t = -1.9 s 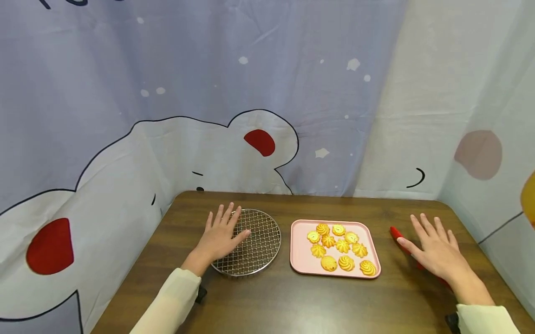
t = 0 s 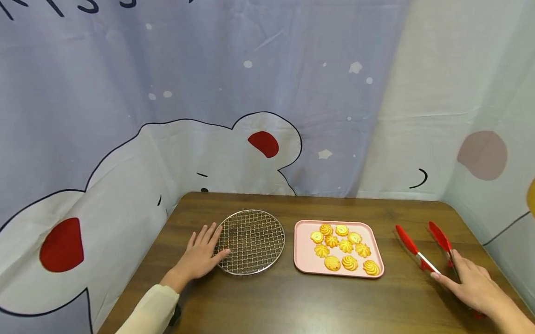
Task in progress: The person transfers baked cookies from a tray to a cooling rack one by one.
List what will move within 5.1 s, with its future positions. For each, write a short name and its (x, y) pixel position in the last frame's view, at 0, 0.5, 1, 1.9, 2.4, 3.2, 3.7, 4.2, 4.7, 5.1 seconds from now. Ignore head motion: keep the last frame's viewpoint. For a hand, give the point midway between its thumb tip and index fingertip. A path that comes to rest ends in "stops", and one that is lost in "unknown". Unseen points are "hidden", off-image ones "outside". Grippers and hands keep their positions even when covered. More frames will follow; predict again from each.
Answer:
red and steel tongs: (428, 263) (430, 266) (430, 267) (429, 264) (428, 264) (418, 260) (408, 272) (403, 281) (401, 284) (399, 279)
right hand: (438, 257) (439, 265) (438, 277) (441, 265) (439, 263) (423, 254) (406, 267) (400, 275) (396, 278) (393, 274)

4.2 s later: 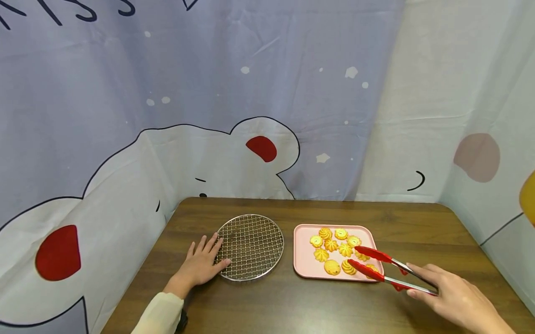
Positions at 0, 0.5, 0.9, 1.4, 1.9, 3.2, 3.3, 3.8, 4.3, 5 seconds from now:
red and steel tongs: (403, 284) (401, 287) (399, 282) (395, 275) (394, 273) (364, 256) (361, 255) (346, 250) (332, 246) (309, 240)
swirl cookie: (348, 268) (348, 268) (348, 268) (348, 268) (349, 263) (322, 248) (319, 247) (306, 244) (295, 240) (275, 235)
right hand: (400, 278) (396, 281) (393, 276) (390, 270) (390, 270) (360, 252) (355, 251) (342, 246) (329, 242) (309, 235)

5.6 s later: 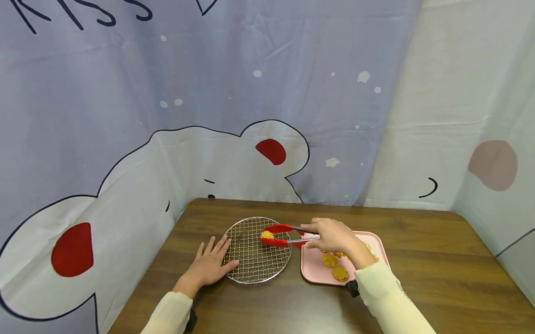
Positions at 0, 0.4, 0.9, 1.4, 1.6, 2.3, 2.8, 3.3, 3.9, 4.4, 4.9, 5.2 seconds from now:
red and steel tongs: (298, 241) (290, 240) (287, 238) (288, 239) (290, 240) (310, 240) (324, 247) (342, 254) (359, 265) (376, 280) (387, 288) (390, 289)
right hand: (299, 235) (290, 234) (287, 233) (288, 233) (291, 233) (310, 233) (325, 240) (342, 246) (360, 258) (376, 272) (384, 281) (386, 283)

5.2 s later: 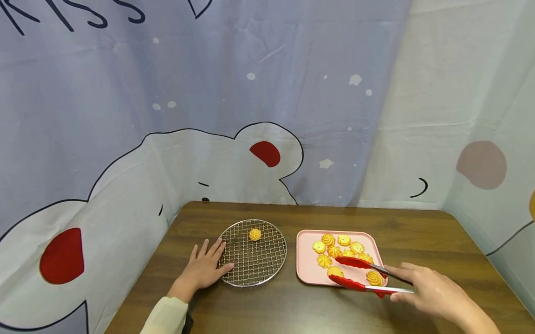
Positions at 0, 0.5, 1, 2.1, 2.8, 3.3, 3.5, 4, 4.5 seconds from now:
red and steel tongs: (384, 289) (382, 285) (380, 280) (383, 278) (373, 272) (359, 267) (354, 266) (340, 261) (325, 256)
round speckled cookie: (335, 272) (335, 272) (337, 268) (338, 265) (327, 258) (316, 254) (310, 253) (299, 252) (287, 246)
right hand: (380, 283) (377, 278) (376, 275) (378, 272) (369, 267) (357, 260) (351, 259) (338, 256) (323, 250)

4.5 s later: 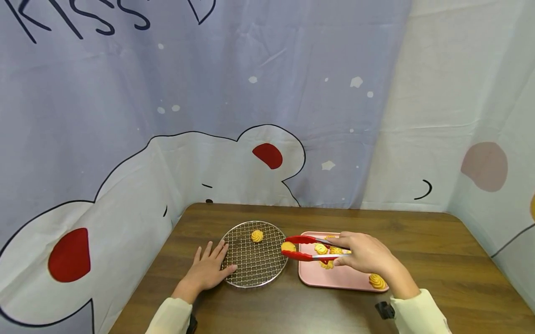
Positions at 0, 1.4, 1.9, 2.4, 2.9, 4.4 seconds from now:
red and steel tongs: (327, 257) (300, 248) (300, 249) (310, 252) (326, 258) (363, 285)
round speckled cookie: (288, 247) (272, 238) stops
right hand: (325, 251) (299, 243) (300, 243) (309, 245) (324, 251) (360, 278)

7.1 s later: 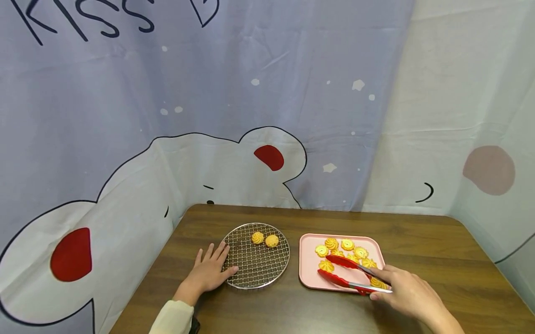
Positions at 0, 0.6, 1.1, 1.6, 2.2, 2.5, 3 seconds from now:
red and steel tongs: (365, 287) (363, 284) (356, 276) (339, 266) (323, 261) (314, 260) (307, 261)
flower-shaped cookie: (326, 266) (326, 265) (317, 256) (303, 248) (287, 247) (280, 247) (274, 249)
right hand: (361, 281) (360, 279) (352, 269) (338, 260) (322, 255) (314, 254) (306, 255)

